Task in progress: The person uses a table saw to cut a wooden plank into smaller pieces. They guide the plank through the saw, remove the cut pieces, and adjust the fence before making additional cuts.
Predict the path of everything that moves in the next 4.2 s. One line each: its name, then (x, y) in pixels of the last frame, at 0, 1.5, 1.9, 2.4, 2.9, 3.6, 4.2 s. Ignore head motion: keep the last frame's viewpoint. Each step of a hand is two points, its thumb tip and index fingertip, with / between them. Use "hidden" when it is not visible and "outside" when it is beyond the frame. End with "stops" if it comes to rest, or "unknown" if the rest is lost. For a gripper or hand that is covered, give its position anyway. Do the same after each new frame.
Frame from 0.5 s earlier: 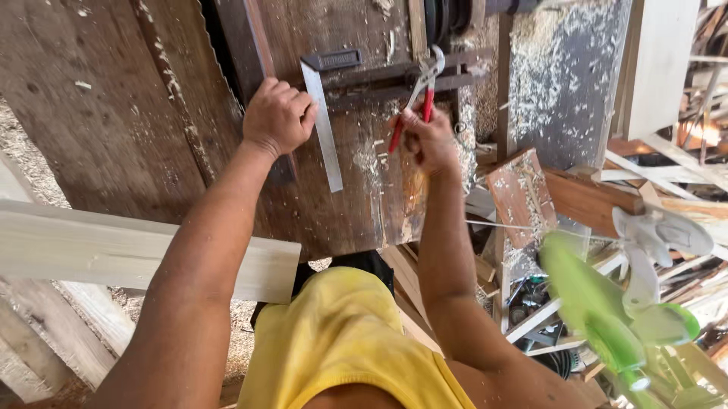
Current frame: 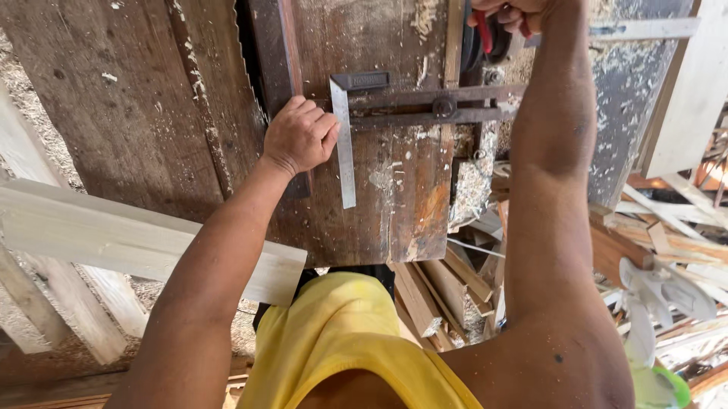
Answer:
red-handled pliers: (491, 18) (394, 7) (461, 12) (485, 8) (474, 69) (445, 138) (460, 131)
right hand: (481, 10)/(487, 12) outside (447, 5)/(448, 11) (470, 11)/(474, 21) (490, 58)/(489, 66) (427, 150)/(429, 152) (450, 155)/(457, 154)

